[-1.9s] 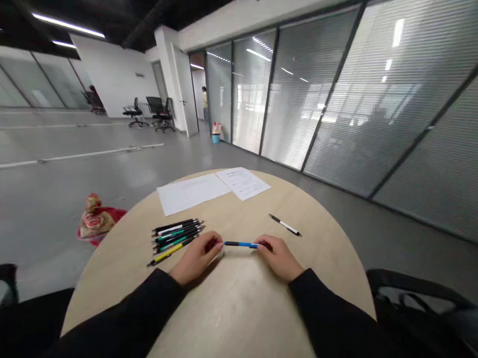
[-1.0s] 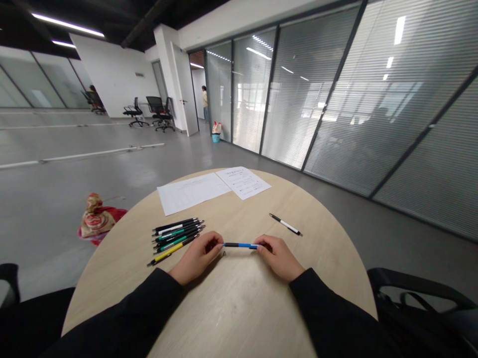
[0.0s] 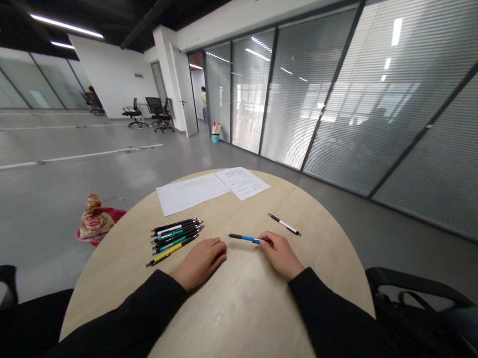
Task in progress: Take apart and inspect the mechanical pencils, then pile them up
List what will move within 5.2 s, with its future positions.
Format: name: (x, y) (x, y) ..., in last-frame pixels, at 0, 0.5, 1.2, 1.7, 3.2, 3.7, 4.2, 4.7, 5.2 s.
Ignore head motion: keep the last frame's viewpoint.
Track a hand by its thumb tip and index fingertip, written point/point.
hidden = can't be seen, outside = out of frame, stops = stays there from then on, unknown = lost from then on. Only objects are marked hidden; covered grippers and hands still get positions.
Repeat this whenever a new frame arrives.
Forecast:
left hand: (227, 255)/(224, 260) (220, 244)/(220, 246) (222, 243)/(219, 245) (224, 245)/(222, 246) (226, 246)/(223, 249) (226, 245)/(222, 247) (224, 243)/(221, 246) stops

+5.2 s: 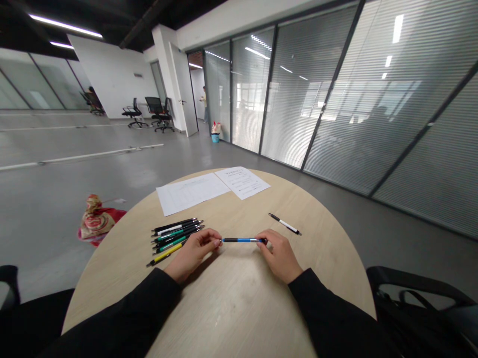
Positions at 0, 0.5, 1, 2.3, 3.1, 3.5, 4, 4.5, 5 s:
right hand: (259, 242)/(254, 243) (259, 242)/(254, 243) (259, 242)/(255, 241) (258, 243)/(254, 244) (257, 239)/(258, 255) (257, 238)/(251, 246) (253, 247)/(254, 240) stops

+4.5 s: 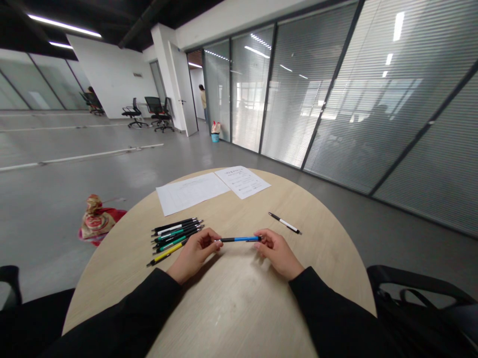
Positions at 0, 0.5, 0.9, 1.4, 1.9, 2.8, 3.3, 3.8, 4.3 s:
right hand: (255, 244)/(254, 240) (257, 245)/(255, 239) (257, 242)/(256, 246) (257, 243)/(256, 245) (256, 242)/(255, 246) (255, 245)/(256, 242) (256, 242)/(256, 248) (256, 242)/(258, 252) (251, 254)/(246, 250)

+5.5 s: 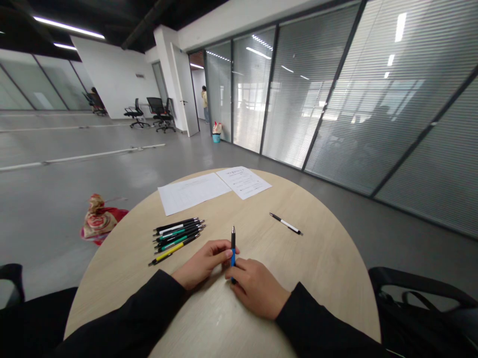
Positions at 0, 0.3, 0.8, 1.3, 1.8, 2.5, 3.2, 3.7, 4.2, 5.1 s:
blue mechanical pencil: (233, 256) (233, 256) (233, 257) (234, 257) (231, 256) (232, 251) (281, 230) (284, 226) stops
left hand: (237, 254)/(239, 257) (236, 254)/(238, 258) (237, 254)/(240, 259) (238, 253)/(239, 260) (238, 251)/(232, 262) (229, 245)/(231, 245) (227, 245)/(227, 244) stops
right hand: (233, 284)/(227, 282) (233, 281)/(230, 284) (230, 289)/(228, 285) (233, 288)/(229, 285) (234, 285)/(229, 284) (246, 265)/(240, 262) (293, 236)/(292, 236) (293, 233)/(294, 233) stops

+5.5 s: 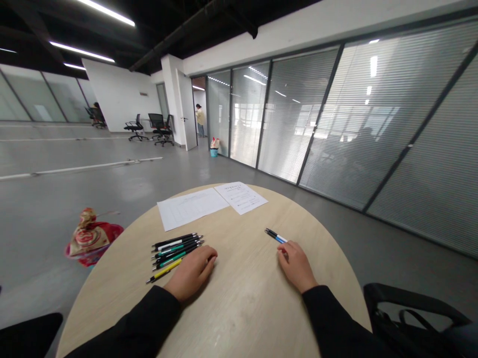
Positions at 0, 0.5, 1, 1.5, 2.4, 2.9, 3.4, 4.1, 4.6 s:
yellow mechanical pencil: (169, 267) (169, 267) (169, 267) (161, 270) (232, 264) (236, 257) (239, 253) stops
left hand: (216, 258)/(218, 262) (200, 252)/(202, 250) (197, 251)/(200, 253) (192, 255)/(199, 252) (222, 251)/(216, 255) (223, 255)/(220, 257) (227, 254)/(227, 257) stops
right hand: (281, 251)/(277, 252) (274, 256)/(270, 260) (272, 259)/(268, 263) (266, 263)/(263, 268) (239, 274)/(236, 267) (250, 263)/(245, 263) (253, 255)/(249, 256) (258, 257)/(253, 255) (260, 256)/(254, 253)

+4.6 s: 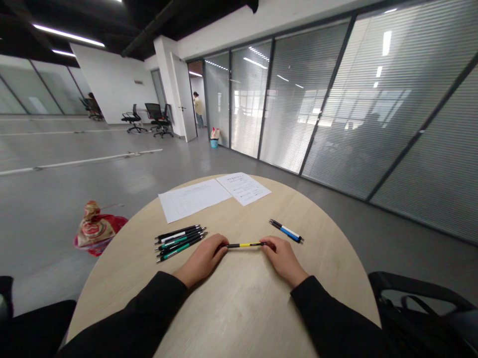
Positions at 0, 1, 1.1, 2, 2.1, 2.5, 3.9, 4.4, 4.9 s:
right hand: (264, 246)/(258, 244) (265, 244)/(262, 245) (265, 244)/(262, 244) (265, 244)/(263, 246) (265, 244)/(263, 245) (265, 244)/(263, 246) (266, 242)/(266, 250) stops

